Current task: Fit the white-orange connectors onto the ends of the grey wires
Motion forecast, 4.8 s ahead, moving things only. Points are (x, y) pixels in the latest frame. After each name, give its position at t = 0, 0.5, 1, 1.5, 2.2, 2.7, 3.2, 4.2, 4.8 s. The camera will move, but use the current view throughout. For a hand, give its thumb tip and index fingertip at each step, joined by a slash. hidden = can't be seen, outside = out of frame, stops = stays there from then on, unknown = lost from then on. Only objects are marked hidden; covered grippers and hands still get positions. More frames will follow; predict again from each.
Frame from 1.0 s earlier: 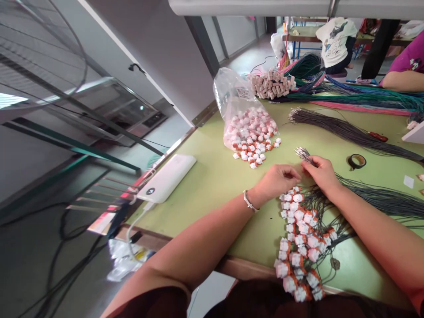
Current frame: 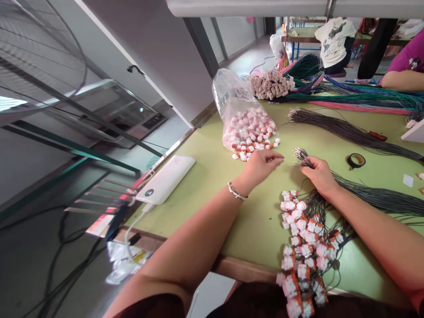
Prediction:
white-orange connector: (274, 161) (287, 173) (286, 167) (288, 171) (291, 172) (293, 168) (293, 170) (291, 168) (293, 172)
left hand: (281, 160)/(282, 161) (291, 168)/(291, 172) (287, 163)/(290, 164) (292, 163)/(289, 171) (295, 165)/(293, 172) (294, 167)/(294, 168) (295, 167)/(294, 169) (293, 165)/(292, 168) (297, 170)/(295, 169)

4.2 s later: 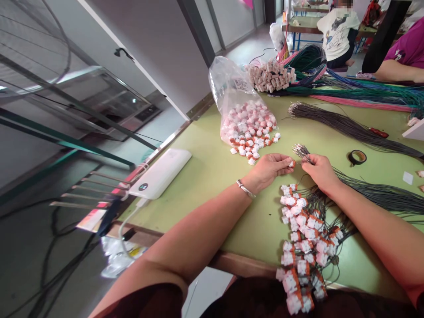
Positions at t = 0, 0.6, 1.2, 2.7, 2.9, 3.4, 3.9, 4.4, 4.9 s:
white-orange connector: (291, 163) (293, 168) (302, 195) hidden hidden hidden hidden hidden hidden
white-orange connector: hidden hidden hidden (291, 164) (293, 164) (293, 166) (295, 168) (304, 201) hidden
white-orange connector: (251, 161) (251, 161) (251, 161) (251, 161) (251, 161) (251, 161) (251, 161) (251, 161) (264, 163)
left hand: (294, 160)/(293, 164) (298, 166)/(296, 164) (302, 194)/(303, 195) (293, 165)/(292, 161) (296, 167)/(294, 164) (296, 166)/(294, 164) (298, 167)/(295, 165) (306, 193)/(309, 195) (266, 163)/(272, 166)
right hand: (303, 166)/(304, 168) (301, 166)/(303, 169) (304, 156)/(304, 164) (302, 165)/(304, 168) (301, 166)/(304, 169) (301, 165)/(304, 168) (299, 168)/(300, 170) (302, 158)/(301, 160) (303, 165)/(304, 165)

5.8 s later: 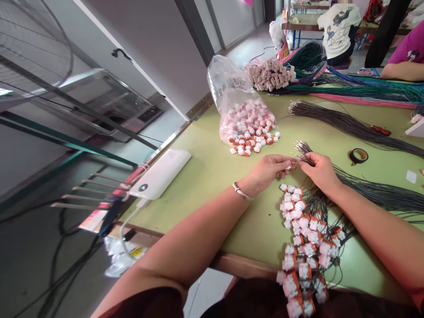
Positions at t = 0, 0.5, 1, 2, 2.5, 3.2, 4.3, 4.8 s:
white-orange connector: (290, 166) (290, 164) (293, 164) (294, 167) (295, 167) (286, 179) stops
left hand: (294, 165)/(295, 162) (290, 160)/(293, 161) (294, 165)/(295, 162) (297, 166)/(296, 166) (296, 164)/(295, 166) (288, 172)/(287, 172) (288, 161)/(290, 156) (292, 164)/(291, 159)

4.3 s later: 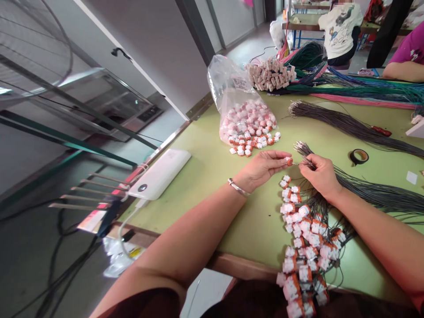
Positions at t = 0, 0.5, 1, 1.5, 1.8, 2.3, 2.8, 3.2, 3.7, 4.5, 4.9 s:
white-orange connector: (289, 161) (290, 162) (293, 163) (293, 163) (294, 165) (294, 201) hidden hidden hidden hidden hidden
white-orange connector: hidden hidden hidden hidden hidden hidden hidden (271, 158) (283, 167) (284, 166) (289, 166)
left hand: (288, 162)/(290, 157) (292, 165)/(291, 159) (295, 165)/(293, 161) (294, 165)/(292, 160) (297, 166)/(294, 162) (294, 197)/(301, 202) (254, 156)/(258, 160) (280, 159)/(278, 162) (289, 166)/(286, 169) (291, 156)/(288, 166) (294, 166)/(293, 163)
right hand: (301, 166)/(305, 171) (300, 170)/(298, 171) (300, 167)/(300, 168) (300, 169)/(299, 168) (298, 170)/(297, 170) (300, 163)/(299, 166) (299, 165)/(300, 170) (299, 169)/(304, 172) (295, 168)/(296, 170) (298, 170)/(300, 172) (300, 169)/(299, 168)

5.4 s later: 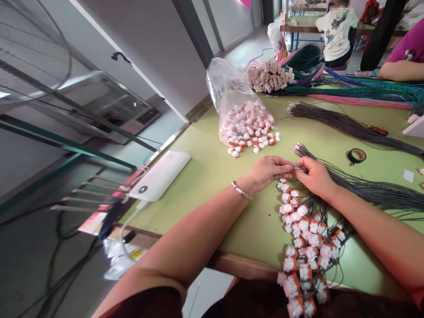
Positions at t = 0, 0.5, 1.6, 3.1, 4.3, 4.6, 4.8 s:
white-orange connector: (291, 170) (292, 169) (289, 182) (289, 182) hidden hidden hidden
white-orange connector: hidden hidden (257, 148) (292, 166) (285, 175) stops
left hand: (293, 169)/(293, 167) (293, 167)/(293, 166) (261, 149)/(262, 149) (294, 165)/(292, 163) (286, 161)/(285, 163) (270, 154)/(273, 152) (277, 158)/(278, 154)
right hand: (297, 172)/(297, 172) (298, 171)/(297, 170) (300, 163)/(302, 166) (298, 171)/(297, 172) (299, 160)/(298, 159) (298, 164)/(301, 166) (300, 165)/(303, 168)

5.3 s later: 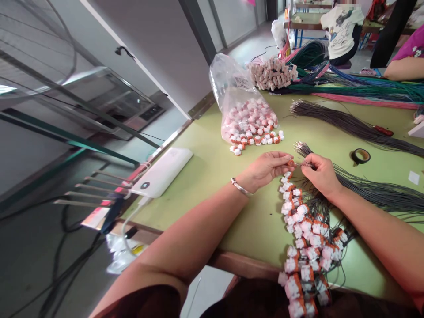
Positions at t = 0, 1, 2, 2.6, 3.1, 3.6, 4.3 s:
white-orange connector: (290, 163) (290, 169) (290, 166) (291, 169) (292, 166) (293, 166) (297, 191)
left hand: (291, 159)/(293, 160) (297, 163)/(294, 168) (295, 158)/(290, 167) (297, 162)/(290, 166) (298, 158)/(291, 167) (298, 159)/(292, 167) (305, 185)/(299, 185)
right hand: (302, 167)/(305, 170) (303, 170)/(304, 172) (303, 172)/(303, 173) (301, 172)/(301, 172) (303, 172)/(303, 174) (302, 171)/(303, 171) (305, 156)/(304, 158)

